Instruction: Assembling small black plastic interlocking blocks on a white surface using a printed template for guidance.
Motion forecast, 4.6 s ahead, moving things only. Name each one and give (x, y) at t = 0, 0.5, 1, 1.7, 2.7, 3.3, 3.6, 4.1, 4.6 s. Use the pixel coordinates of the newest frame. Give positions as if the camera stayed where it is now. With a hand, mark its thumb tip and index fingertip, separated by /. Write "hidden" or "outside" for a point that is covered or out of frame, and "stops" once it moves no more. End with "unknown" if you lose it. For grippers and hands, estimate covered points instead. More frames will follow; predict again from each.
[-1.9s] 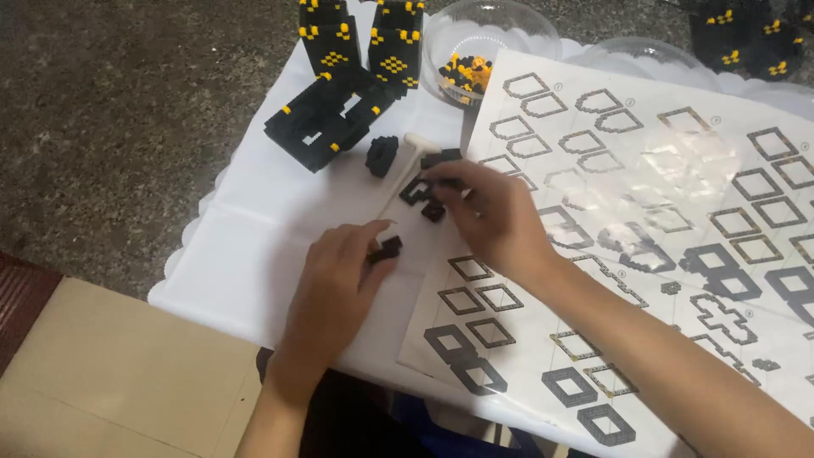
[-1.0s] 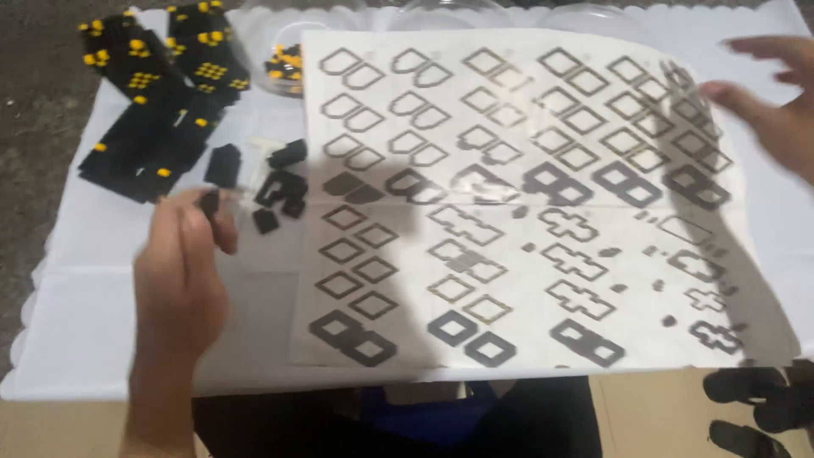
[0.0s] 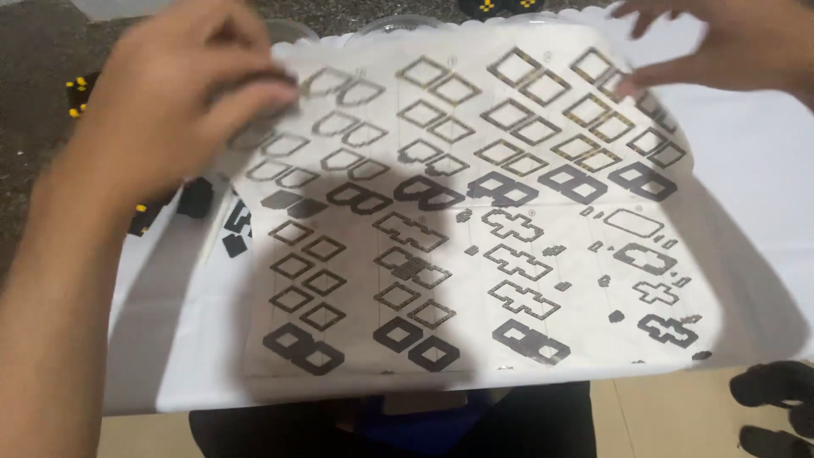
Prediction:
printed paper template sheet: (468, 206) (502, 289) (452, 280) (441, 273) (441, 273) (441, 273) (441, 273) (458, 268) (457, 271)
small oblong black block assembly: hidden hidden (360, 197) (435, 167) (382, 192) (226, 125) (203, 121) (257, 151) (329, 198)
left hand: (296, 102)/(285, 83) (322, 423)/(314, 396) (355, 204)/(377, 173) (427, 184)/(431, 143) (371, 196)/(365, 164) (207, 130)/(228, 91) (184, 127)/(198, 96) (240, 149)/(270, 124) (319, 195)/(347, 190)
right hand: (623, 95)/(621, 20) (724, 402)/(704, 368) (566, 278)/(554, 201) (460, 177)/(451, 163) (403, 210)/(394, 170) (402, 278)/(380, 195) (461, 303)/(433, 224) (500, 346)/(493, 280) (489, 366)/(487, 281)

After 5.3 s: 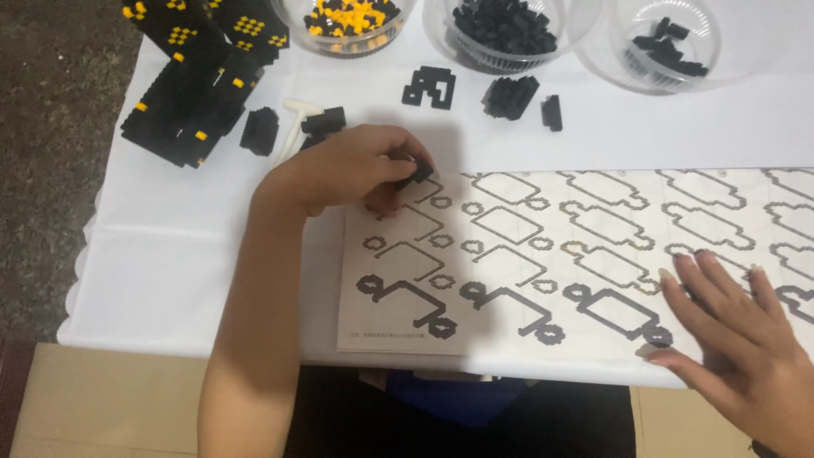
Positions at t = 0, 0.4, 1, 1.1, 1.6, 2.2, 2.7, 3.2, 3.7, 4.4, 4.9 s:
printed paper template sheet: (591, 263) (586, 263) (571, 262) (572, 279) (603, 270) (596, 171) (596, 193) (593, 229) (572, 243) stops
small oblong black block assembly: (415, 172) (427, 134) (416, 89) (408, 83) (346, 49) (350, 53) (336, 37) (427, 81) (450, 102) (487, 152) (493, 155)
left hand: (407, 163)/(425, 173) (418, 124)/(435, 120) (405, 81)/(422, 66) (397, 76)/(411, 58) (336, 48)/(349, 31) (342, 51)/(358, 47) (333, 45)/(331, 19) (423, 76)/(423, 59) (452, 115)/(444, 66) (482, 162)/(457, 124) (486, 166)/(460, 134)
right hand: (657, 362)/(668, 282) (667, 311)/(662, 252) (509, 406)/(491, 276) (510, 401)/(491, 297) (625, 351)/(574, 316) (521, 123)/(561, 111) (541, 134)/(539, 83) (586, 259)/(570, 190) (582, 268)/(567, 199) (500, 168)/(498, 145) (513, 168)/(506, 149)

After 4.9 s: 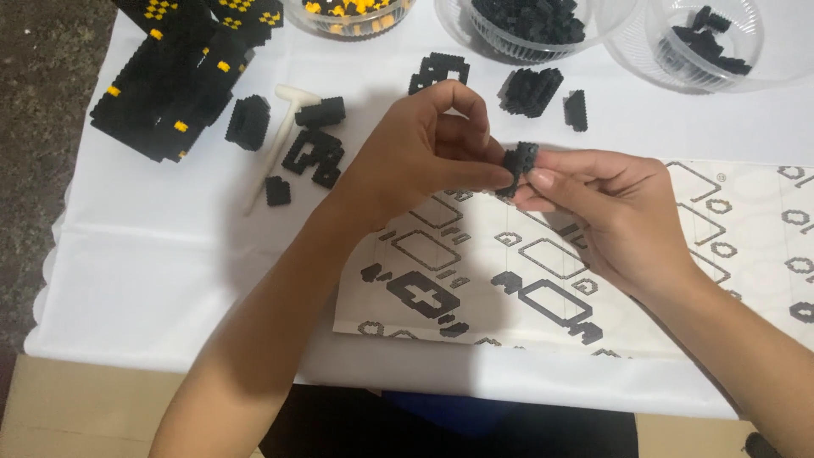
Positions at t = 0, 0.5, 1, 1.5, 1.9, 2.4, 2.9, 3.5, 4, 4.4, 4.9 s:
small oblong black block assembly: (516, 167) (521, 164) (515, 163) (521, 166) (531, 162) outside outside (419, 49) (521, 131) (523, 135) (525, 141)
tiny black brick: hidden hidden hidden hidden hidden hidden hidden (512, 120) (542, 184) stops
left hand: (508, 182)/(480, 142) (503, 190)/(480, 146) (499, 190)/(487, 142) (506, 194)/(497, 141) (523, 188)/(518, 136) (317, 16)/outside (207, 5)/outside (419, 54)/(418, 24) (526, 149)/(540, 105) (529, 155)/(539, 111) (532, 159)/(537, 120)
right hand: (539, 181)/(532, 157) (545, 175)/(537, 160) (535, 186)/(532, 154) (528, 195)/(527, 154) (528, 194)/(530, 140) outside/(426, 4) outside (523, 117)/(512, 107) (551, 199)/(539, 173) (548, 194)/(542, 177) (549, 186)/(550, 159)

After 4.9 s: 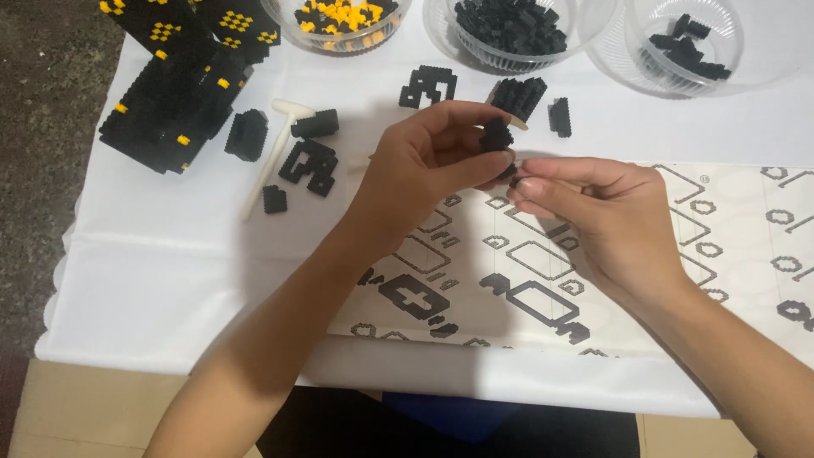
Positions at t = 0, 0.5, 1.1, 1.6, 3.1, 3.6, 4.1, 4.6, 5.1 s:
small oblong black block assembly: (499, 145) (502, 142) (511, 149) (513, 152) (510, 154) (507, 176) (517, 201) (522, 220) (517, 222)
small white plastic hammer: (272, 151) (272, 151) (272, 151) (272, 151) (272, 151) (272, 151) (275, 147) (267, 149) (458, 244)
tiny black brick: (515, 183) (519, 180) (529, 178) (535, 184) (530, 187) hidden hidden hidden hidden
left hand: (504, 162)/(510, 125) (508, 159)/(515, 122) (514, 164)/(521, 127) (512, 173)/(510, 132) (518, 175)/(505, 140) (513, 180)/(518, 161) (257, 184)/(240, 174) (230, 190)/(235, 181) (396, 310)/(405, 303)
right hand: (527, 187)/(528, 162) (524, 196)/(531, 160) (539, 178)/(541, 165) (542, 182)/(545, 170) (539, 185)/(546, 173) (505, 204)/(510, 180) (514, 196)/(515, 187) (527, 221)/(513, 201) (522, 225)/(515, 206)

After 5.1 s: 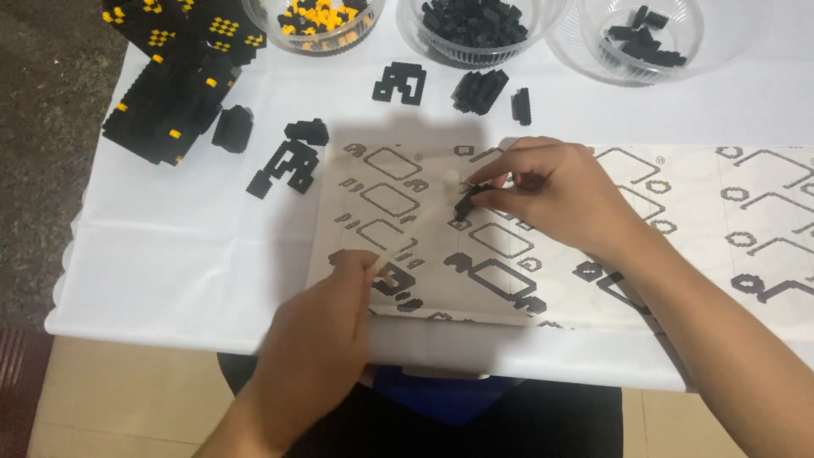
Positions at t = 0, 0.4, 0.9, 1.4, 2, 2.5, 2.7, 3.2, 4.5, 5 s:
small oblong black block assembly: (469, 201) (471, 197) (470, 198) (470, 198) (462, 188) (466, 175) (468, 167) hidden (320, 117) (318, 131)
small white plastic hammer: (417, 223) (442, 204) (412, 205) (421, 206) (215, 217) stops
flat black block frame with cutouts: (399, 84) (399, 84) (399, 84) (399, 84) (399, 84) (399, 84) (399, 84) (399, 84) (374, 148) (348, 195)
left hand: (357, 282)/(368, 277) (372, 278)/(390, 261) (360, 286)/(372, 259) (360, 280)/(382, 260) (193, 279)/(183, 263) (351, 188)/(359, 166) (470, 169)/(480, 139) (378, 46)/(377, 35) (351, 161)/(355, 114) (334, 164)/(346, 144)
right hand: (474, 203)/(468, 186) (475, 203)/(475, 186) (475, 205)/(467, 176) (474, 208)/(468, 180) (483, 192)/(472, 162) (491, 174)/(483, 125) (501, 163)/(497, 106) (505, 142)/(498, 124) (486, 260)/(465, 171) (487, 262)/(464, 170)

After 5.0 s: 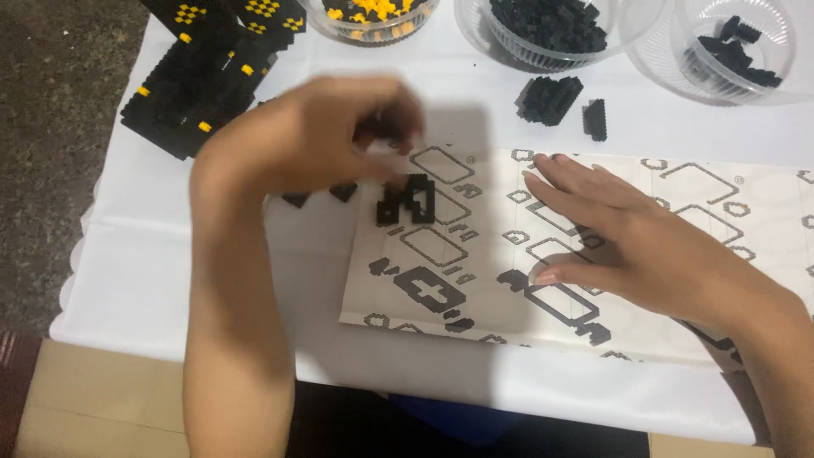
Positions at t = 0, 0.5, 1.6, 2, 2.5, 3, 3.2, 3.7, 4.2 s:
small oblong black block assembly: (379, 127) (415, 175) (453, 159) (448, 194) (441, 193) (442, 183) (441, 184) (443, 182) (448, 179)
left hand: (394, 166)/(408, 143) (414, 215)/(427, 188) (468, 152)/(479, 129) (463, 182)/(467, 173) (459, 178)/(463, 170) (450, 168)/(460, 161) (450, 167)/(459, 159) (453, 167)/(461, 156) (448, 156)/(461, 138)

